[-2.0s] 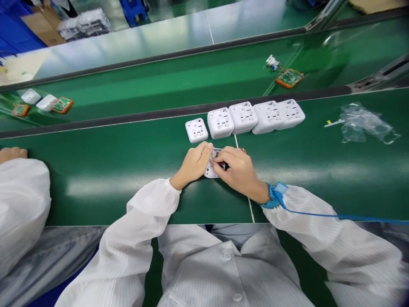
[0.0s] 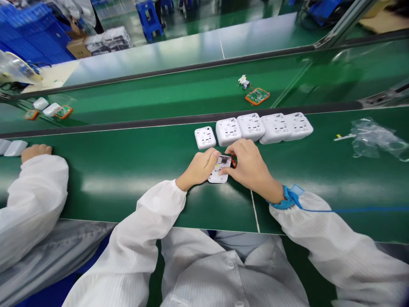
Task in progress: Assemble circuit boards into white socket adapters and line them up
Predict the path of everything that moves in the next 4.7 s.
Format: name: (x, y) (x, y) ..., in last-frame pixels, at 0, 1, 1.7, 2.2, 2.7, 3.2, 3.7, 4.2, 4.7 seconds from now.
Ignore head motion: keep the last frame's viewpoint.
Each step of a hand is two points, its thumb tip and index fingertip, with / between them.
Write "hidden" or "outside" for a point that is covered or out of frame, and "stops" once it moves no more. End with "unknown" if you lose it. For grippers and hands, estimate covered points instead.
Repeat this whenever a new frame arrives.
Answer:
white socket housing: (219, 170) (166, 98) (160, 96) stops
orange-framed circuit board: (233, 160) (176, 91) (167, 83) stops
orange-framed circuit board: (258, 96) (258, 96) (246, 85) (244, 64) (256, 190) (229, 186) (227, 189) (213, 183) (213, 182)
left hand: (220, 150)/(220, 160) (149, 93)/(155, 100) (219, 104)/(212, 92) (215, 84)/(203, 80) (220, 188)/(227, 162) (226, 178)/(217, 156) (224, 168)/(216, 163) (217, 163)/(214, 162) (217, 164)/(215, 164)
right hand: (217, 167)/(228, 156) (219, 196)/(212, 164) (214, 192)/(211, 164) (216, 187)/(213, 167) (246, 146)/(238, 139) (249, 185)/(237, 151) (241, 150)/(232, 158) (220, 165)/(218, 166) (222, 161)/(219, 164)

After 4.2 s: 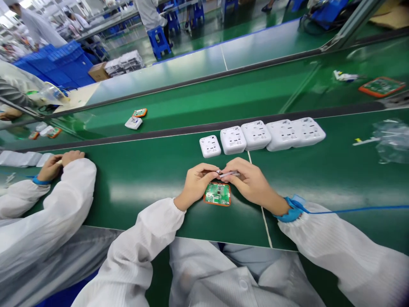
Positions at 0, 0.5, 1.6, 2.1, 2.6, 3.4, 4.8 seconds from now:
orange-framed circuit board: (218, 194) (219, 193) (230, 197) (247, 199) (258, 200) (229, 186) (229, 186)
white socket housing: (308, 129) (308, 129) (308, 129) (314, 130) (343, 120) (219, 181) (219, 178)
left hand: (223, 173)/(220, 172) (223, 174)/(222, 173) (227, 180)/(223, 175) (326, 132)/(325, 124) (366, 136)/(369, 112) (214, 163)/(219, 167) (216, 158)/(220, 168)
right hand: (226, 175)/(224, 176) (228, 171)/(225, 174) (230, 174)/(227, 177) (233, 174)/(232, 163) (242, 172)/(233, 170) (219, 171)/(218, 173) (223, 175)/(221, 178)

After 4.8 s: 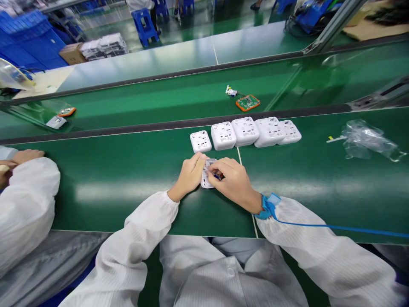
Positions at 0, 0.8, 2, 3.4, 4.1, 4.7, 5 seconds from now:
orange-framed circuit board: (219, 176) hidden hidden (227, 175) (220, 131) (212, 84) (212, 84)
white socket housing: (208, 174) (206, 174) (208, 175) (206, 178) (200, 135) (193, 88) (193, 88)
left hand: (206, 154)/(210, 164) (204, 153)/(208, 164) (205, 155)/(210, 162) (206, 160)/(202, 168) (208, 162)/(207, 168) (208, 167)/(207, 168) (204, 164)/(204, 167)
right hand: (212, 171)/(210, 174) (206, 173)/(203, 178) (207, 174)/(212, 164) (226, 177)/(212, 160) unknown

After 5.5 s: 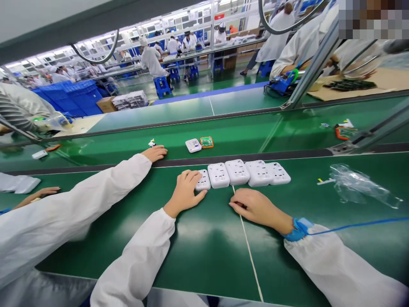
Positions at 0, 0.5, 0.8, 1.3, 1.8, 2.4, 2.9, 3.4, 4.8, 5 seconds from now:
left hand: (204, 188)/(203, 176) (200, 186)/(198, 176) (198, 188)/(197, 175) (198, 186)/(193, 175) (199, 186)/(194, 175) (199, 190)/(196, 175) (196, 183)/(200, 179) (197, 184)/(200, 183) (200, 188)/(203, 176) (200, 189)/(204, 175)
right hand: (232, 202)/(234, 206) (232, 202)/(235, 206) (232, 202)/(234, 206) (232, 203)/(233, 205) (232, 203)/(233, 205) (232, 203)/(234, 205) (232, 203)/(234, 205) (232, 204)/(234, 205) (231, 203)/(234, 205) (241, 193)/(242, 197)

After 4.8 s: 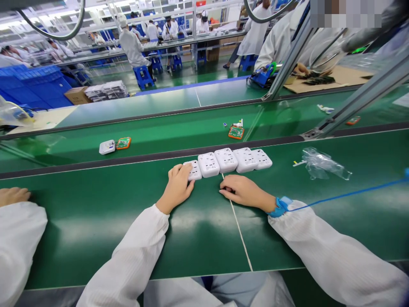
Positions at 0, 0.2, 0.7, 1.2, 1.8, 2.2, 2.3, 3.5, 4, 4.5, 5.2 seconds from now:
white socket housing: (192, 171) (193, 169) (190, 168) (179, 163) (179, 163) (179, 163) (180, 163) (177, 164) stops
stack of white socket housings: (208, 165) (208, 165) (208, 165) (195, 159) (194, 159) (194, 160) (193, 161) stops
stack of white socket housings: (226, 159) (226, 159) (226, 159) (211, 157) (211, 157) (211, 157) stops
stack of white socket housings: (245, 159) (245, 159) (245, 159) (229, 157) (228, 154) (228, 155) stops
white socket housing: (261, 159) (261, 159) (258, 162) (244, 158) (244, 154) (244, 153) (244, 154) (241, 156) stops
orange-framed circuit board: (353, 121) (353, 121) (353, 121) (353, 121) (353, 121) (353, 121) (353, 121) (353, 121) (280, 124) (268, 128) (223, 190)
left hand: (191, 179)/(193, 167) (191, 180)/(194, 166) (189, 177)/(192, 165) (188, 170)/(181, 157) (185, 170)/(179, 160) (187, 170)/(180, 161) (188, 170)/(181, 161) (187, 171)/(180, 158) (175, 174)/(176, 160) (177, 172)/(175, 167) (204, 190)/(213, 185)
right hand: (222, 190)/(224, 193) (231, 180)/(232, 184) (263, 156)/(264, 162) (235, 169)/(245, 151) (238, 163)/(243, 146) (238, 164)/(241, 149) unknown

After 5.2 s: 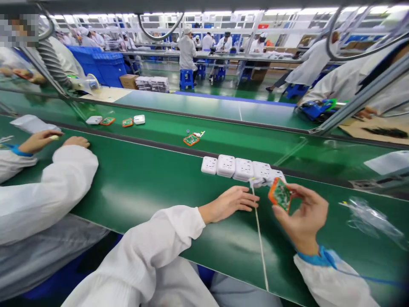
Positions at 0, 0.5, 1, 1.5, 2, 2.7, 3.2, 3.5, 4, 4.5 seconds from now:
orange-framed circuit board: (280, 195) (236, 222) (254, 230) (255, 230) (244, 219) (255, 208) (261, 207) (262, 207) (260, 208) (257, 210)
left hand: (246, 193)/(250, 193) (249, 207)/(249, 197) (239, 230)/(241, 207) (236, 219)/(236, 216) (236, 209)/(236, 196) (248, 200)/(234, 191) (246, 196)/(246, 196) (244, 195)/(245, 199) stops
right hand: (274, 201)/(296, 183) (247, 207)/(250, 188) (255, 198)/(251, 202) (254, 202)/(254, 205) (251, 205)/(253, 201) (263, 197)/(248, 188) (255, 196)/(253, 198) (254, 196)/(250, 198) (253, 197)/(248, 201) (251, 197)/(244, 200)

